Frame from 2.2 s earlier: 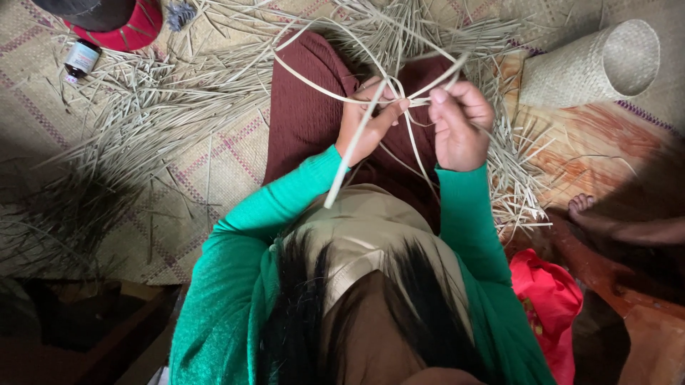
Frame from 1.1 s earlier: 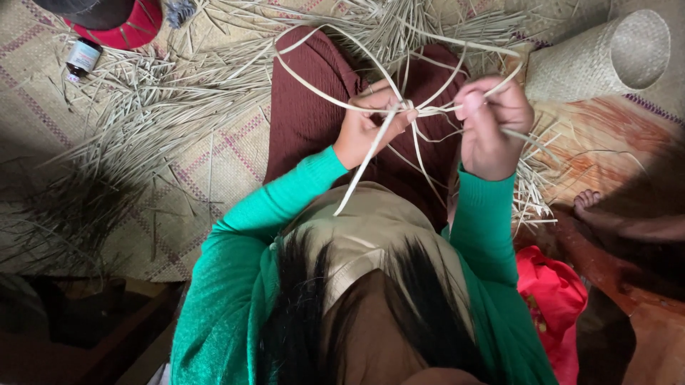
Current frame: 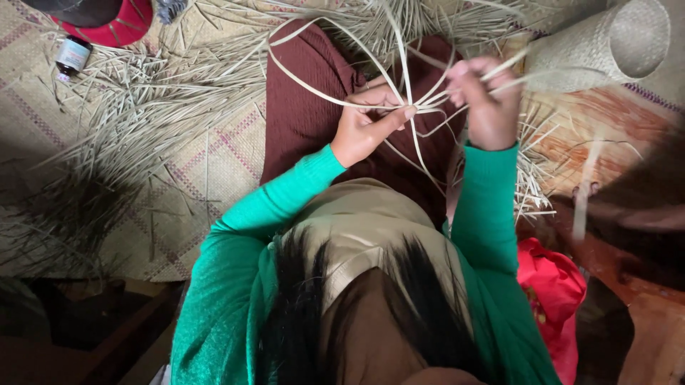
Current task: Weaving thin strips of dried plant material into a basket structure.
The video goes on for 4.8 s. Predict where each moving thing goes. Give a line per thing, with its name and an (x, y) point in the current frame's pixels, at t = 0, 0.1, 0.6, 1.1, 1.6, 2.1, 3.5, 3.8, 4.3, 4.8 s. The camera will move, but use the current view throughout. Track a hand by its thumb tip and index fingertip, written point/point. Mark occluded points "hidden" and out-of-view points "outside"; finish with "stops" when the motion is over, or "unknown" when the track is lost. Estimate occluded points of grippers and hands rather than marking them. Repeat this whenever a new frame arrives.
star-shaped bunch of interwoven plant strips: (411, 108) (412, 108) (398, 91) (391, 82) (400, 91) (402, 96) (400, 96) stops
left hand: (409, 115)/(407, 117) (410, 115)/(408, 117) (396, 94)/(390, 97) (388, 85)/(387, 87) (397, 94)/(392, 97) (406, 98)/(401, 106) (402, 97)/(398, 106) (395, 92)/(392, 98) (391, 89)/(393, 93) (396, 93)/(395, 95)
right hand: (461, 74)/(458, 71) (454, 68)/(443, 79) (473, 111)/(476, 98) (425, 130)/(425, 102) (427, 118)/(435, 113) (435, 88)/(440, 92) (442, 78)/(431, 76) (421, 97)/(429, 89) (402, 116)/(412, 110) (406, 108)/(410, 100)

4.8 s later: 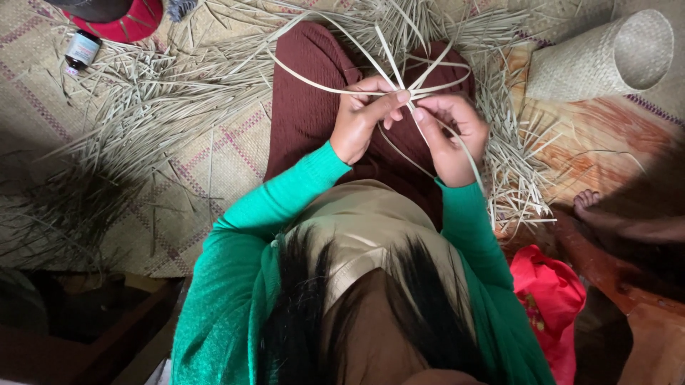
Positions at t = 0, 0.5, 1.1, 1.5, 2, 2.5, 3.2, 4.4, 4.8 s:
star-shaped bunch of interwoven plant strips: (407, 94) (403, 90) (401, 81) (399, 80) (391, 77) (419, 89) stops
left hand: (404, 95)/(403, 98) (399, 94)/(398, 95) (398, 87)/(399, 87) (401, 82)/(403, 88) (392, 78)/(392, 82) (421, 91)/(419, 94) (422, 95)/(416, 108) stops
right hand: (413, 110)/(419, 102) (412, 120)/(413, 104) (411, 122)/(412, 94) (399, 129)/(402, 97) (405, 194)/(410, 143) (433, 109)/(432, 99) (424, 101)/(423, 99) stops

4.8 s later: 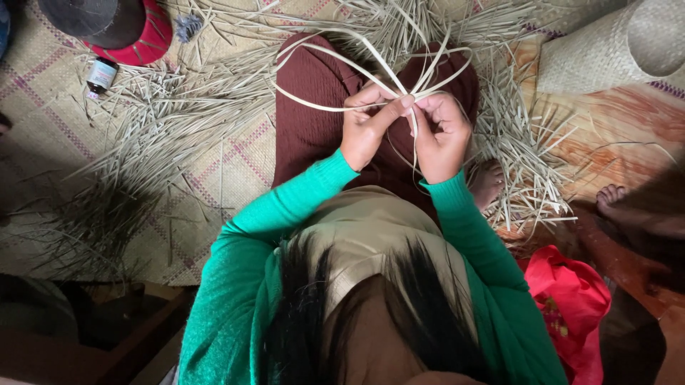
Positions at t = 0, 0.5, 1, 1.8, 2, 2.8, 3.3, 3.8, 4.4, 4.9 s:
star-shaped bunch of interwoven plant strips: (410, 98) (411, 94) (409, 83) outside outside outside (436, 4) (450, 2) (452, 20) (452, 37)
left hand: (413, 103)/(408, 115) (411, 96)/(411, 110) (407, 82)/(406, 87) outside outside (452, 0)/(447, 6) (425, 12)/(431, 7) outside/(447, 3) (449, 14)/(444, 24) (451, 33)/(448, 39)
right hand: (415, 105)/(415, 107) (408, 101)/(416, 106) (439, 109)/(439, 96) (373, 103)/(378, 102) (275, 20)/(273, 8) outside (482, 9)/outside (462, 17)/(461, 16) (455, 26)/(459, 34) (459, 40)/(463, 47)

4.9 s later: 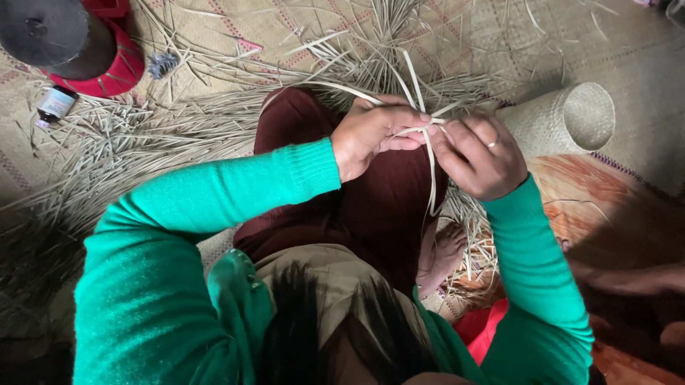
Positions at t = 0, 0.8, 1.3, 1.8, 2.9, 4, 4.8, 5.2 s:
star-shaped bunch of interwoven plant strips: (427, 121) (430, 130) (430, 134) (437, 145) (436, 146) (426, 146) (401, 148) (403, 149)
left hand: (425, 117)/(422, 121) (431, 130)/(426, 136) (430, 132)/(426, 137) (440, 145)/(437, 147) (442, 149)/(434, 157) (428, 146)/(427, 151) (401, 147)/(399, 150) (403, 150)/(399, 151)
right hand: (435, 125)/(437, 130) (447, 137)/(438, 133) (435, 141)/(437, 137) (440, 151)/(436, 152) (467, 152)/(455, 155) (464, 146)/(446, 147) (403, 161)/(409, 153) (397, 165)/(403, 151)

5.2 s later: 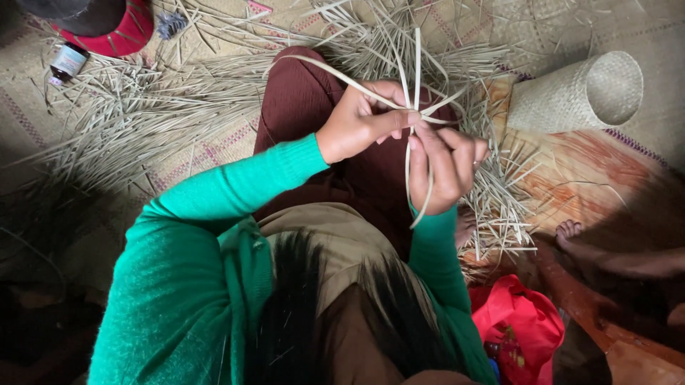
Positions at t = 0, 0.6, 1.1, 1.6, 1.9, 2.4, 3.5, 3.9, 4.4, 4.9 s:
star-shaped bunch of interwoven plant strips: (415, 118) (413, 127) (412, 125) (410, 131) (412, 134) (409, 125) (404, 136) (402, 141) (403, 133) (405, 141)
left hand: (415, 118)/(411, 120) (416, 129)/(406, 137) (411, 125)/(407, 130) (409, 132)/(399, 137) (414, 137)/(403, 141) (403, 126)/(400, 126) (400, 141)/(390, 143) (398, 145)/(392, 145) (403, 135)/(391, 138) (404, 142)/(393, 147)
right hand: (407, 136)/(415, 120) (439, 128)/(427, 125) (435, 129)/(437, 128) (441, 124)/(444, 116) (437, 116)/(429, 102) (443, 125)/(432, 111) (449, 131)/(437, 138) (438, 136)/(429, 135) (460, 118)/(445, 115) (456, 145)/(452, 144)

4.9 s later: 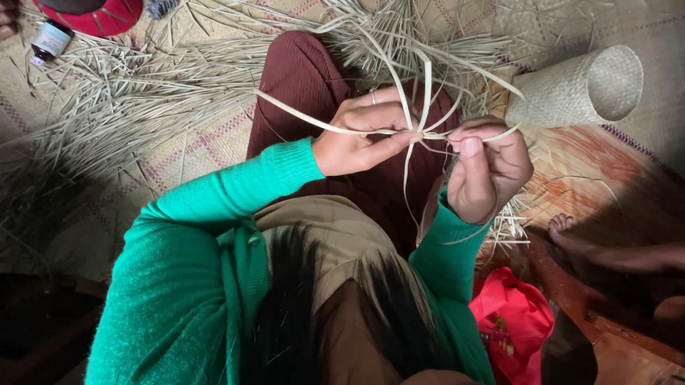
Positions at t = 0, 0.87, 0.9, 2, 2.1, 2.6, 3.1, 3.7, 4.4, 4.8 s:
star-shaped bunch of interwoven plant strips: (417, 135) (416, 120) (416, 117) (411, 112) (411, 116) (409, 109) stops
left hand: (417, 135)/(405, 140) (417, 123)/(410, 125) (418, 120)/(409, 122) (410, 113)/(406, 118) (413, 116)/(409, 121) (405, 111)/(404, 115) (408, 117)/(406, 119) (412, 110)/(409, 114) stops
right hand: (470, 141)/(465, 139) (461, 125)/(468, 133) (457, 129)/(469, 134) (446, 126)/(445, 111) (447, 126)/(442, 109) (443, 119)/(442, 104) (435, 108)/(434, 109) (434, 114)/(436, 111) (412, 129)/(421, 130) (422, 129)/(432, 116)

